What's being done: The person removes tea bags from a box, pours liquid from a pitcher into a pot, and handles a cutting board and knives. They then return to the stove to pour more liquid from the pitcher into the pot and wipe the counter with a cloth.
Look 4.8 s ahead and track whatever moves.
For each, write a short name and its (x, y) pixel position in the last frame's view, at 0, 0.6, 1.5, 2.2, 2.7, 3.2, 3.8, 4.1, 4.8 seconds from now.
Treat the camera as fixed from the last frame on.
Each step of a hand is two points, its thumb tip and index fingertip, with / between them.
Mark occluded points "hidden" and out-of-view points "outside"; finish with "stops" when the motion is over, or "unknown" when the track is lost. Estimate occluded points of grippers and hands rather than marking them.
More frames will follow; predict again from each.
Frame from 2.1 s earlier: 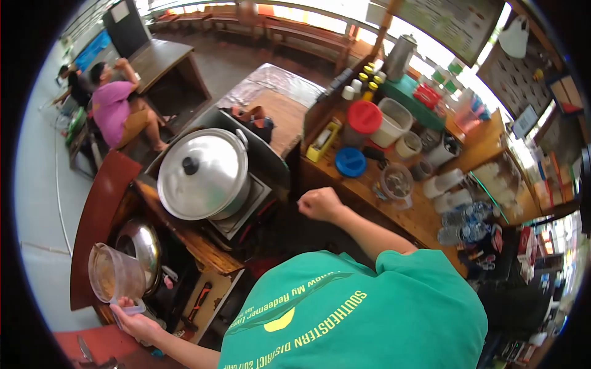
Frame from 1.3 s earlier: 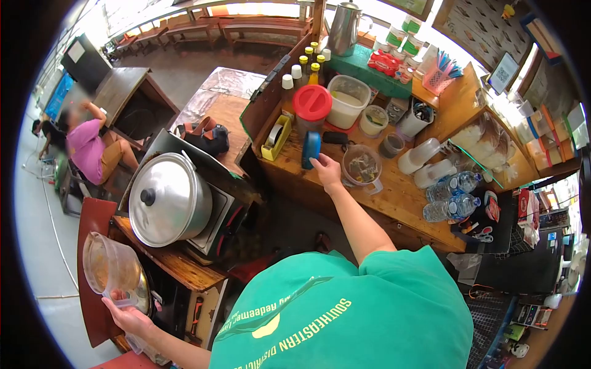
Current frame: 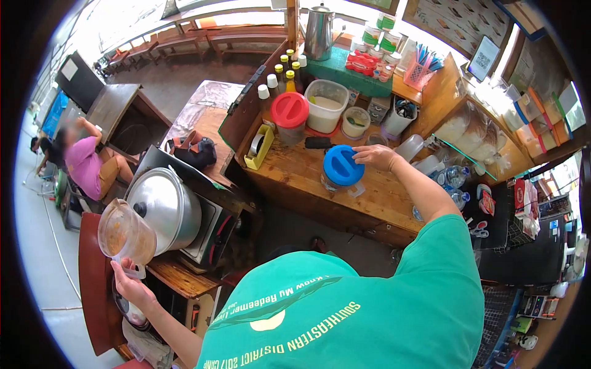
clear brown-stained plastic pitcher: (127, 234) (148, 229) (216, 195) (283, 174) (367, 192) (378, 187) stops
round blue pitcher lid: (344, 165) (343, 164) (344, 166) (365, 196) (415, 280) (454, 338) (485, 353) (496, 354) (520, 352)
clear pitcher with tea bags: (341, 184) (341, 184) (340, 183) (353, 210) (394, 278) (436, 328) (472, 344) (484, 347) (510, 348)
left hand: (111, 263)/(121, 257) (131, 261)/(142, 256) (195, 225)/(208, 226) (269, 198)/(276, 202) (351, 201)/(353, 208) (343, 202)/(341, 193) (427, 252)/(426, 248) (462, 264)/(461, 261) (487, 288)/(486, 285)
right hand: (367, 162)/(357, 161) (347, 171)/(349, 163) (354, 191)/(355, 194) (359, 223)/(357, 226) (388, 296)/(385, 296) (427, 339)/(423, 340) (466, 348)/(464, 348) (478, 350)/(478, 350) (507, 352)/(506, 352)

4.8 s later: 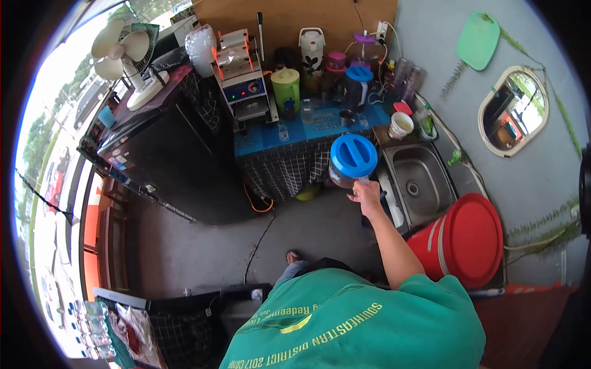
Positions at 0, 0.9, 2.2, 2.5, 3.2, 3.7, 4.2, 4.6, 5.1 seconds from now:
round blue pitcher lid: (354, 155) (323, 69) (311, 88) (313, 88) hidden hidden hidden hidden hidden
clear pitcher with tea bags: (344, 173) (319, 80) (312, 96) (314, 98) hidden hidden hidden hidden hidden
left hand: (255, 304)/(253, 302) (248, 236)/(247, 239) (291, 222)/(289, 228) (297, 228)/(295, 235) (320, 288)/(319, 292) (330, 340)/(331, 340) (348, 368)/(351, 365) outside outside
right hand: (354, 184)/(357, 189) (324, 84)/(326, 86) (315, 98)/(317, 100) (318, 98)/(320, 100) (259, 118)/(267, 117) (309, 338)/(302, 341) outside outside outside

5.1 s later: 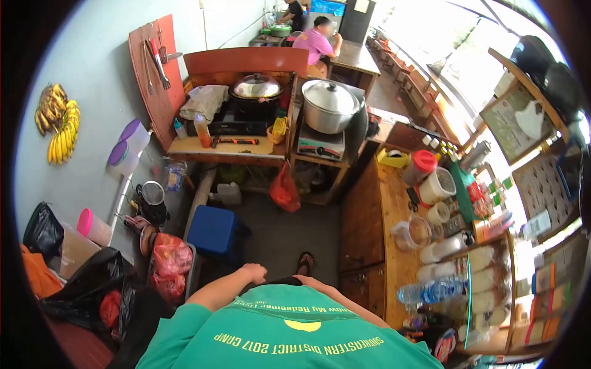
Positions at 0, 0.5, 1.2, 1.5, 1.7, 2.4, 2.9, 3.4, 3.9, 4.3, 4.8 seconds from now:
squeeze bottle of amber liquid: (203, 132) (203, 132) (201, 129) (199, 127) (197, 119) (323, 113) (409, 186) (414, 195) (408, 182) (408, 182) hidden
orange and black hammer: (235, 141) (235, 141) (235, 141) (235, 141) (235, 141) (235, 141) (235, 141) (235, 141) (237, 141) (234, 147) (222, 148)
left hand: (263, 281)/(262, 278) (235, 280)/(234, 282) (209, 135)/(197, 134) (208, 123)/(195, 124) (205, 117)/(193, 116) (319, 125)/(328, 107) (282, 170)/(286, 163) (244, 158)/(238, 154) (240, 137)/(241, 134) (243, 142)/(244, 141) (222, 141)/(221, 137)
right hand: (293, 288)/(292, 274) (329, 168)/(302, 177) (259, 96)/(261, 99) (265, 114)/(268, 118) (278, 118)/(281, 124) (318, 131)/(329, 121) (396, 187)/(404, 192) (403, 196)/(411, 203) (362, 198)/(365, 201) (318, 201)/(320, 204) (345, 192)/(346, 192)

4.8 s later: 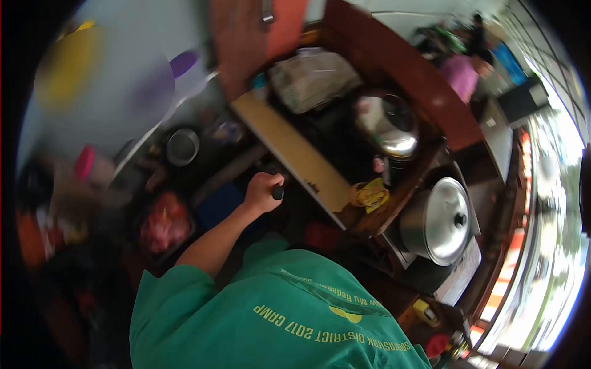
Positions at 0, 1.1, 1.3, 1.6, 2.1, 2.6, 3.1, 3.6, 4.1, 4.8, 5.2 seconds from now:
orange and black hammer: (277, 192) (142, 267) (145, 263) (149, 262) hidden hidden hidden hidden hidden hidden hidden
left hand: (279, 192)/(280, 188) (141, 260)/(137, 260) (145, 257)/(141, 256) (149, 256)/(146, 257) (158, 262)/(158, 271) (231, 300)/(228, 297) (237, 313)/(232, 311) (248, 322)/(245, 318) (244, 324)/(241, 320) stops
right hand: (362, 303)/(364, 301) (322, 292)/(320, 291) (302, 283)/(302, 283) (304, 295)/(304, 294) (316, 302)/(317, 302) (362, 233)/(364, 231) (364, 213)/(367, 212) (367, 214)/(369, 212) (369, 216)/(370, 212) (368, 215)/(369, 211) (363, 214)/(366, 212)

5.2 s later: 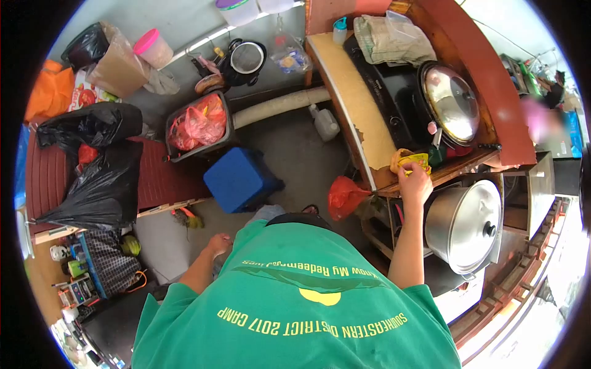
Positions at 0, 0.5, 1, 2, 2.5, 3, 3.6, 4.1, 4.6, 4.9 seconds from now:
clear square plastic container: (401, 26) (401, 26) (401, 26) (395, 31) (355, 119) (377, 144) (382, 150) stops
beige checked cloth: (392, 40) (392, 40) (392, 40) (392, 40) (392, 40) (392, 40) (392, 40) (392, 40) (400, 42) (417, 38)
left hand: (232, 244)/(228, 239) (232, 227)/(229, 223) (257, 153)/(256, 146) (387, 35)/(388, 34) (340, 114)/(342, 113) (353, 147)/(358, 144) (371, 102)/(379, 97) (366, 50)/(393, 45) (381, 42)/(389, 40) (403, 16)/(405, 13)
right hand: (403, 168)/(406, 168) (402, 166)/(406, 168) (406, 164)/(410, 168) (413, 164)/(416, 169) stops

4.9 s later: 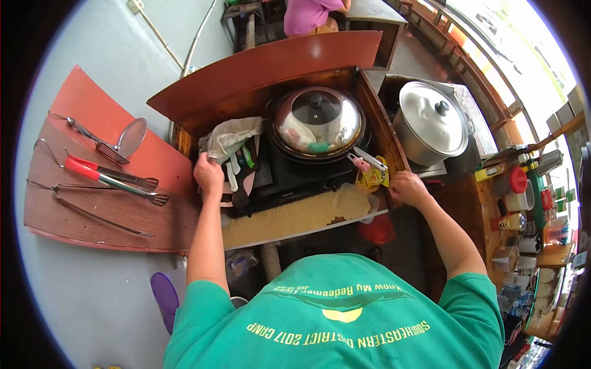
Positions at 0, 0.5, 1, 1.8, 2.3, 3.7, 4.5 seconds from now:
beige checked cloth: (229, 137) (214, 137) (214, 102) (189, 168) (331, 275) (304, 273) (300, 276)
purple-lidded tub with green rim: (187, 325) (187, 325) (187, 325) (187, 325) (187, 325) (196, 352) outside
left hand: (212, 158)/(208, 153) (182, 148)/(175, 142) (173, 88)/(169, 85) (113, 209)/(112, 178) (318, 299)/(309, 292) (203, 368)/(205, 358) outside
right hand: (392, 192)/(395, 189) (393, 192)/(396, 189) (390, 192)/(395, 190) (394, 194)/(399, 192) (356, 289)/(344, 281) (311, 275)/(310, 269) (309, 281)/(309, 272)

